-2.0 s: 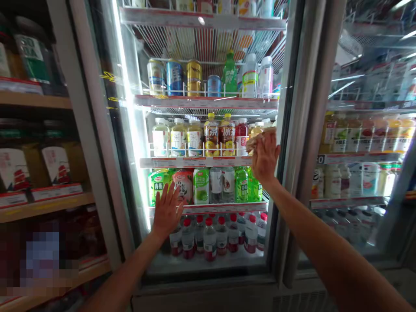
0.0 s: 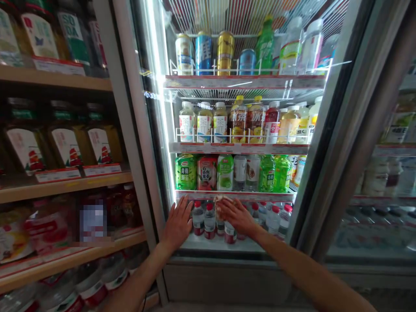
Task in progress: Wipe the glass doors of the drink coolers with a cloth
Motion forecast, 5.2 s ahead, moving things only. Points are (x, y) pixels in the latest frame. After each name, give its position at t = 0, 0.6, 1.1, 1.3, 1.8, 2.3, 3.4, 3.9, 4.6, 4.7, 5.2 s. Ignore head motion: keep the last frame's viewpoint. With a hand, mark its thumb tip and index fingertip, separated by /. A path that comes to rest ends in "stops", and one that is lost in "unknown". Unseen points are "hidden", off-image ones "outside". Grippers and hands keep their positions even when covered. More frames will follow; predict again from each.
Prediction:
crumpled beige cloth: (222, 206) (268, 196) (302, 184) (282, 171) (209, 203) (179, 224) (302, 168) (308, 147) (222, 182) (226, 172) (216, 154)
left hand: (189, 217)/(194, 202) (224, 206)/(230, 192) (219, 214)/(223, 199) (209, 214)/(213, 197) (182, 224)/(185, 207) (166, 236)/(169, 218) (236, 204)/(242, 187) (226, 196)/(230, 180) (199, 189)/(200, 173) (190, 190)/(189, 174) (222, 162)/(213, 144)
right hand: (227, 213)/(216, 208) (273, 202)/(264, 193) (297, 200)/(303, 185) (274, 186)/(277, 171) (214, 212)/(206, 205) (185, 234)/(176, 230) (298, 181)/(301, 168) (293, 163)/(299, 148) (231, 187)/(219, 179) (233, 178)/(221, 171) (215, 172)/(212, 153)

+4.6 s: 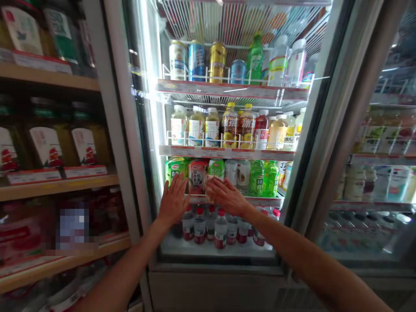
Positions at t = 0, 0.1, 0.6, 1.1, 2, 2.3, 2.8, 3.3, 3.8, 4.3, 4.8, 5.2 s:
crumpled beige cloth: (211, 186) (215, 177) (205, 159) (232, 155) (223, 149) (220, 147) (211, 138) (232, 156) (192, 133) (170, 123) (227, 139) (268, 128)
left hand: (187, 194)/(189, 178) (178, 194)/(178, 179) (210, 167)/(201, 150) (250, 162)/(245, 153) unknown
right hand: (220, 192)/(208, 184) (222, 183)/(210, 176) (204, 177)/(201, 158) (273, 155)/(279, 138) (272, 158)/(277, 141) (272, 158)/(277, 141) (273, 160)/(278, 143) (272, 161)/(277, 144) (272, 161)/(277, 144) (272, 161)/(276, 145) (272, 161)/(277, 145) (296, 172)/(303, 154)

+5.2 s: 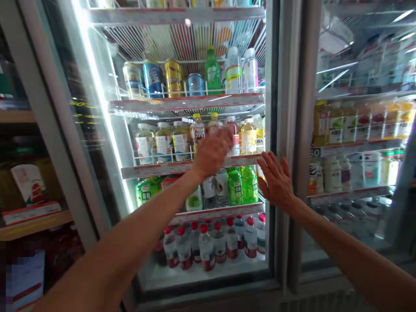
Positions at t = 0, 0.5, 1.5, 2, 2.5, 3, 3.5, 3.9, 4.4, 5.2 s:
crumpled beige cloth: (224, 136) (275, 184) (242, 166) (201, 163) (178, 217) (149, 194) (96, 171) (124, 142) (216, 161) (273, 173)
left hand: (218, 153)/(226, 143) (267, 185)/(278, 182) (238, 186)/(249, 180) (200, 190)/(210, 183) (165, 212)/(176, 207) (144, 210)/(151, 202) (126, 190)/(123, 177) (151, 168)/(151, 153) (206, 168)/(216, 159) (263, 186)/(275, 179)
right hand: (259, 177)/(258, 159) (295, 184)/(296, 165) (266, 189)/(260, 173) (246, 184)/(244, 168) (208, 188)/(202, 174) unknown

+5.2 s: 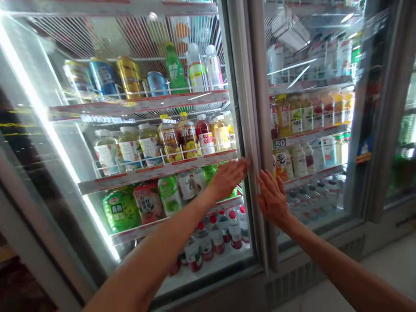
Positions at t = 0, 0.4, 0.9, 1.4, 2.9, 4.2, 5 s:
crumpled beige cloth: (242, 167) (237, 177) (205, 224) (157, 191) (223, 221) (158, 212) (218, 181)
left hand: (234, 181)/(245, 173) (227, 192)/(239, 184) (195, 227)/(206, 222) (155, 212)/(147, 196) (132, 269)/(121, 251) (105, 261)/(92, 242) (126, 231)/(115, 214)
right hand: (259, 194)/(258, 177) (262, 202)/(261, 185) (227, 216)/(221, 201) (154, 217)/(146, 200) (215, 231)/(211, 218) (162, 226)/(156, 213) (213, 192)/(212, 178)

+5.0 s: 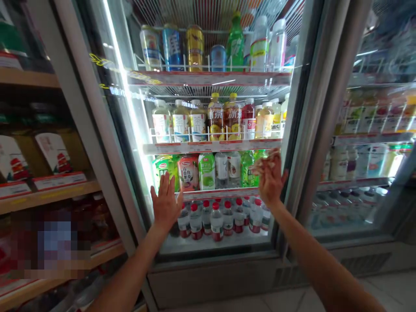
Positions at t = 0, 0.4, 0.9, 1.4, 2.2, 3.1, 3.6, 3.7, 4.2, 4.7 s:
crumpled beige cloth: (266, 164) (224, 169) (221, 159) (178, 163) (149, 196) (208, 185) (244, 150) (252, 143) (250, 134) (207, 140)
left hand: (182, 191)/(175, 174) (176, 184)/(165, 168) (166, 177)/(155, 161) (148, 185)/(140, 169) (128, 215)/(123, 195) (179, 196)/(175, 178) (193, 190)/(190, 173) (194, 190)/(190, 173) (194, 192)/(190, 175) (174, 203)/(171, 185)
right hand: (258, 173)/(259, 160) (230, 177)/(222, 167) (225, 169)/(217, 156) (182, 169)/(169, 157) (164, 196)/(143, 191) (214, 188)/(203, 183) unknown

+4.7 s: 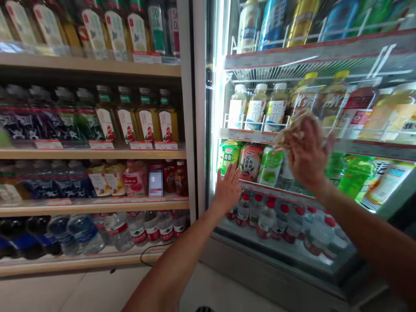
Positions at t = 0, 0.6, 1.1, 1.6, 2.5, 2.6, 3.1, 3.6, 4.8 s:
crumpled beige cloth: (298, 132) (220, 189) (260, 164) (347, 166) (375, 200) (361, 193) (249, 185) (213, 187) (269, 150)
left hand: (239, 186)/(240, 170) (206, 192)/(206, 177) (219, 188)/(220, 172) (269, 195)/(272, 178) (295, 222)/(305, 210) (288, 220)/(297, 208) (233, 204)/(235, 187) (204, 199)/(206, 183) (303, 157)/(304, 136)
right hand: (286, 158)/(285, 142) (226, 193)/(216, 187) (265, 175)/(255, 167) (340, 182)/(340, 166) (361, 215)/(373, 200) (346, 207)/(351, 192) (259, 195)/(247, 185) (218, 191)/(209, 182) (306, 161)/(314, 135)

